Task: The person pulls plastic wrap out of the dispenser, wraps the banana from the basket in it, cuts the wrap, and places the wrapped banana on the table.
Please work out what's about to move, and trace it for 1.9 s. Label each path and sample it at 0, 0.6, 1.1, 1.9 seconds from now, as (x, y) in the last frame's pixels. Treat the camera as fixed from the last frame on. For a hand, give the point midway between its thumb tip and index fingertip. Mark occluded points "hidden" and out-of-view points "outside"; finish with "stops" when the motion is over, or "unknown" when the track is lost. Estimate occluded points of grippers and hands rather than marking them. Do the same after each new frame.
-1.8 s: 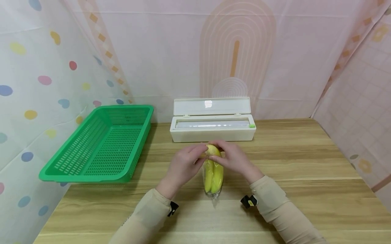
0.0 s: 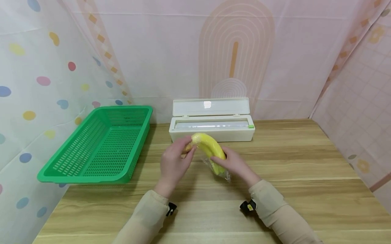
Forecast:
plastic-wrapped bunch of yellow bananas: (211, 149) (205, 151) (204, 154) (200, 154)
left hand: (185, 143) (193, 144) (197, 154) (190, 148)
right hand: (203, 156) (206, 150) (204, 153) (207, 136)

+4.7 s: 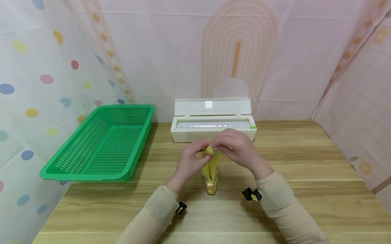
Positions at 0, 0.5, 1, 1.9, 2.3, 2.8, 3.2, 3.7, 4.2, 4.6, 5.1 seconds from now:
plastic-wrapped bunch of yellow bananas: (210, 167) (212, 167) (214, 164) (217, 163) (217, 163) (218, 163) (217, 161) (211, 151) (208, 141) (209, 142) (213, 132)
left hand: (203, 149) (205, 151) (205, 150) (208, 151) (208, 152) (207, 152) (204, 151) (192, 143) (184, 137) (187, 139) (192, 141)
right hand: (204, 148) (210, 137) (210, 138) (212, 144) (211, 144) (210, 144) (213, 140) (217, 141) (212, 152) (213, 152) (222, 143)

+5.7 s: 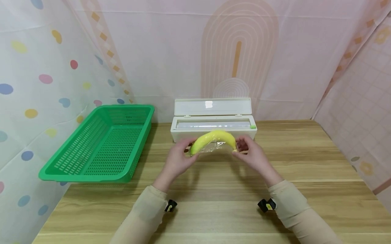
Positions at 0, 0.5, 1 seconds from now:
plastic-wrapped bunch of yellow bananas: (213, 137) (213, 145) (214, 150)
left hand: (189, 147) (189, 154) (190, 159)
right hand: (225, 147) (224, 155) (224, 157)

